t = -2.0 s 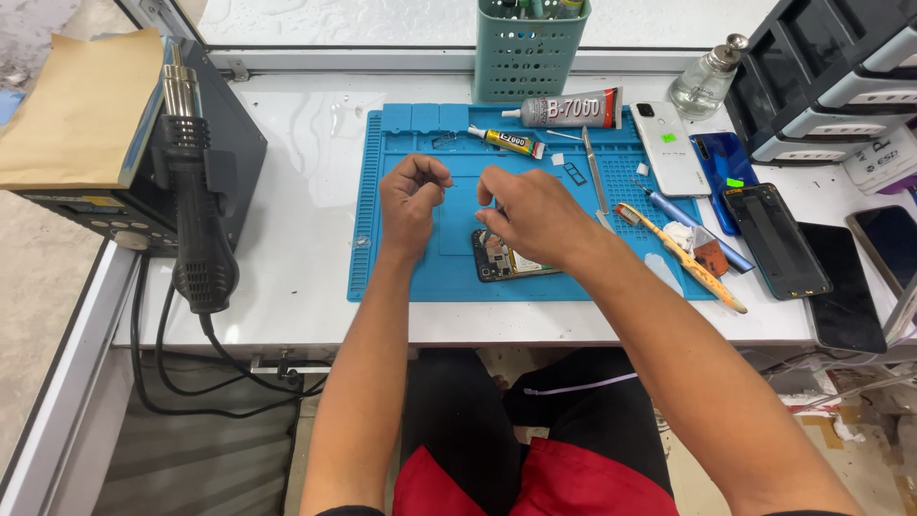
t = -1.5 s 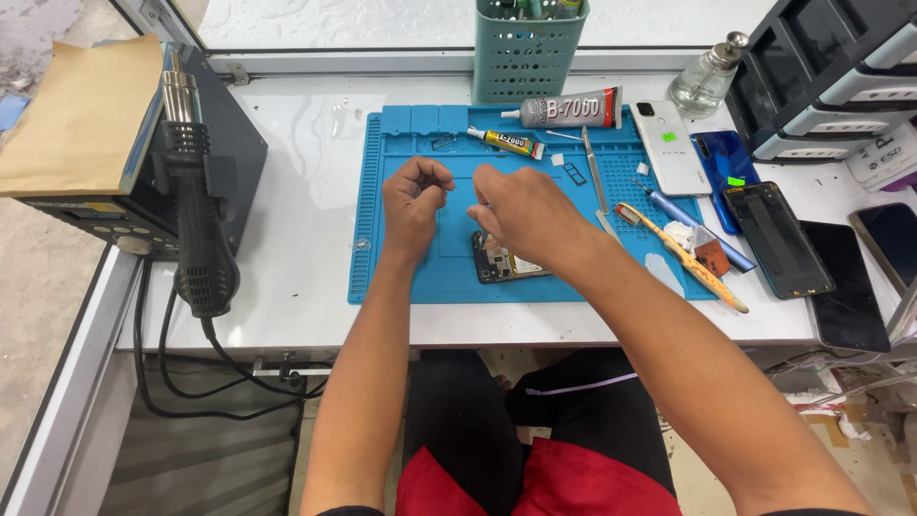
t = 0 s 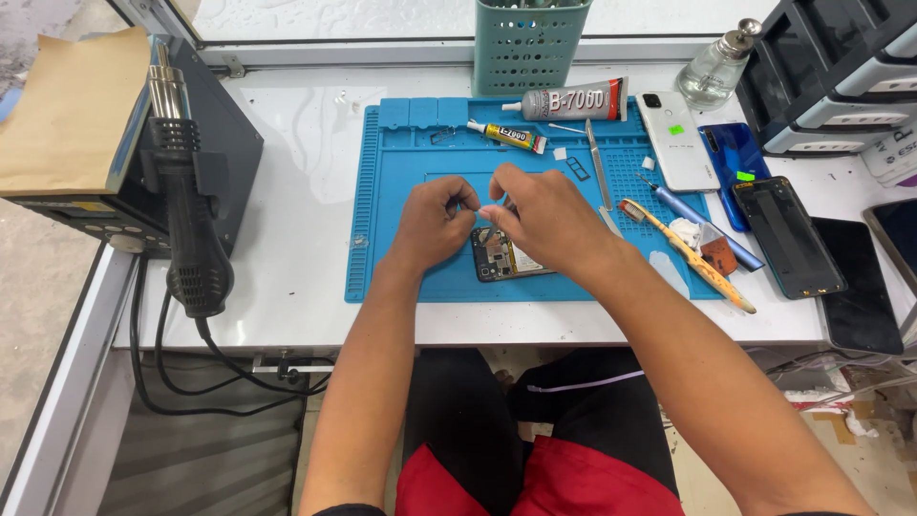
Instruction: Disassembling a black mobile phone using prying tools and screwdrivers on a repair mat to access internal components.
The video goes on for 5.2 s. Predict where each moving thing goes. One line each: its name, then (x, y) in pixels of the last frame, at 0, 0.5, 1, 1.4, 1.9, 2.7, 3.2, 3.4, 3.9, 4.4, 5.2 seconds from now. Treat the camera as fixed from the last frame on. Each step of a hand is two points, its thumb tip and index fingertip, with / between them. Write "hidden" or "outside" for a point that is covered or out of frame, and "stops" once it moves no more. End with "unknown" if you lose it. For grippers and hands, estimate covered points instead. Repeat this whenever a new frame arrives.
silver screwdriver with red cap: (502, 204) (499, 214) (503, 215) (505, 218) (510, 220) (514, 217) (515, 203) (515, 204) (526, 197) (534, 188) (556, 189)
left hand: (460, 212)/(477, 209) (459, 215)/(477, 214) (462, 216)/(482, 215) (462, 217)/(482, 216) (463, 218)/(484, 217) (458, 216)/(481, 214) (441, 195)/(459, 197) (443, 197)/(460, 198) (474, 224)/(485, 219) (463, 190)/(467, 189) (488, 183)/(479, 185)
right hand: (493, 218)/(491, 197) (490, 232)/(479, 191) (496, 225)/(487, 197) (497, 234)/(487, 192) (500, 229)/(493, 205) (499, 229)/(493, 210) (500, 210)/(499, 194) (500, 210)/(498, 194) (508, 204)/(508, 186) (519, 191)/(523, 174) (541, 191)/(546, 176)

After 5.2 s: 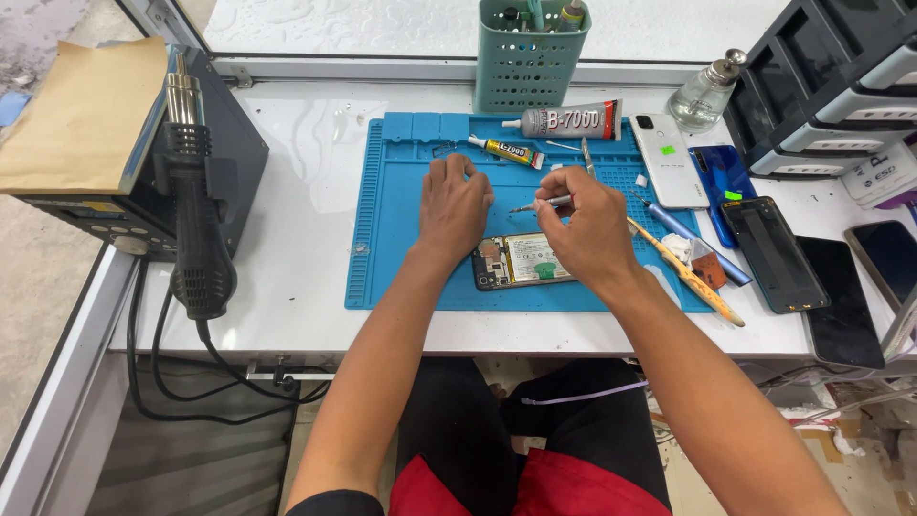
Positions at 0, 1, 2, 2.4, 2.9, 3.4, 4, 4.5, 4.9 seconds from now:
silver screwdriver with red cap: (553, 202) (549, 205) (521, 218) (506, 213) (476, 219) (481, 213) (482, 220) (495, 209) (500, 204)
left hand: (487, 196)/(477, 198) (447, 186)/(444, 191) (434, 175)/(442, 169) (435, 177)/(442, 169) (428, 175)/(436, 174) (428, 173)/(437, 175) (429, 174)/(438, 175) (454, 195)/(464, 187) (460, 202)/(469, 185)
right hand: (539, 203)/(544, 189) (535, 209)/(539, 194) (504, 223)/(503, 208) (492, 213)/(492, 200) (475, 209)/(463, 193) (481, 223)/(465, 187) (485, 212)/(477, 188) (485, 217)/(482, 186) (490, 214)/(486, 194)

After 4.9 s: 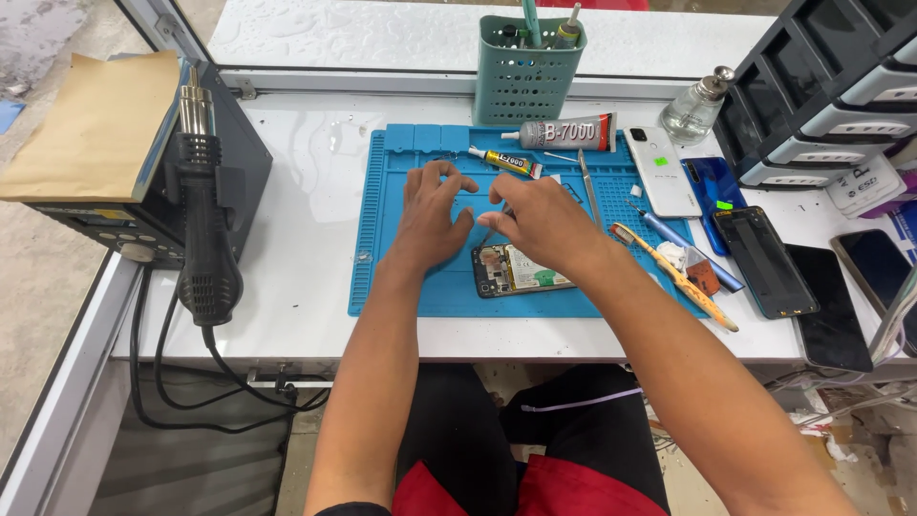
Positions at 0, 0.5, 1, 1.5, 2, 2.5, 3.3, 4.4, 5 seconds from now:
silver screwdriver with red cap: (503, 214) (508, 219) (514, 222) (517, 223) (519, 224) (553, 223) (517, 222) stops
left hand: (463, 212)/(472, 195) (469, 217)/(478, 196) (463, 230)/(476, 242) (465, 237)/(476, 246) (467, 234)/(474, 247) (487, 247)/(492, 246) (494, 247)/(489, 243) (497, 254)/(496, 242) (496, 258)/(498, 245)
right hand: (493, 223)/(490, 204) (493, 229)/(495, 203) (499, 233)/(498, 212) (503, 232)/(501, 219) (505, 232)/(502, 220) (540, 227)/(544, 212) (524, 209)/(530, 200) (530, 215)/(535, 203) (532, 212)/(535, 203)

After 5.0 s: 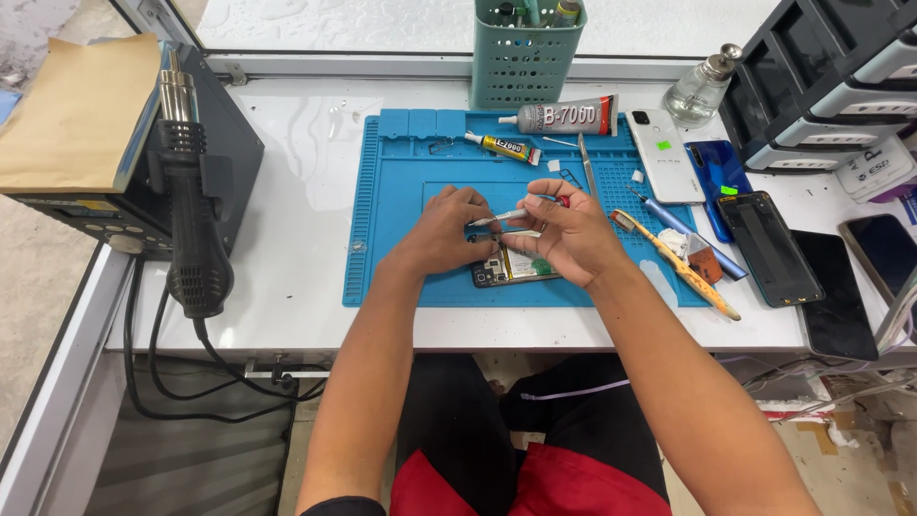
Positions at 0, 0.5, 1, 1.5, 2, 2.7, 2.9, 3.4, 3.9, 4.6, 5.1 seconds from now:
silver screwdriver with red cap: (519, 214) (524, 219) (537, 221) (539, 223) (540, 222) (532, 237) stops
thin silver metal bracket: hidden hidden (487, 217) (441, 174) (429, 173) stops
left hand: (492, 246)/(494, 233) (500, 231)/(494, 234) (471, 196)/(470, 208) (412, 166)/(417, 171) (407, 175)/(404, 167) (458, 258)/(471, 237) (462, 259)/(470, 239) (472, 248)/(469, 241) (477, 234)/(455, 251) (482, 244)/(456, 268) (413, 200)/(404, 220)
right hand: (527, 199)/(531, 189) (533, 206)/(536, 195) (546, 210)/(548, 201) (548, 212)/(550, 204) (549, 210)/(551, 203) (538, 227)/(538, 212) stops

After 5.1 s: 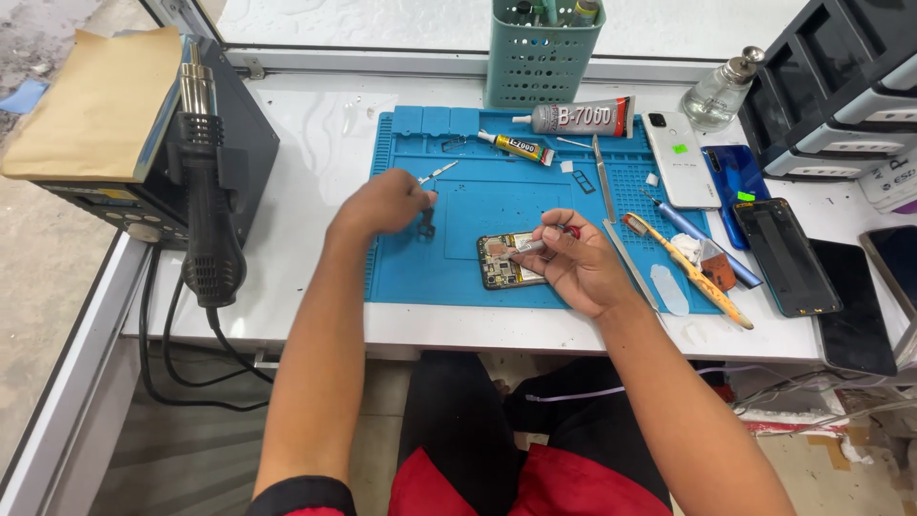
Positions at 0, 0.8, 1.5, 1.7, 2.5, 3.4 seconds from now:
silver screwdriver with red cap: (537, 244) (542, 242) (598, 220) (630, 246) (614, 264) (596, 238)
small black plastic cover piece: (427, 219) (419, 186) stops
left hand: (424, 199)/(414, 218) (451, 217)/(443, 211) (495, 298)/(494, 239) (486, 297)/(491, 238) (484, 305)/(492, 240) (490, 303)/(497, 238)
right hand: (545, 232)/(545, 219) (555, 229)/(554, 216) (616, 213)/(621, 198) (647, 217)/(664, 193) (593, 232)/(601, 216) (593, 238)/(593, 212)

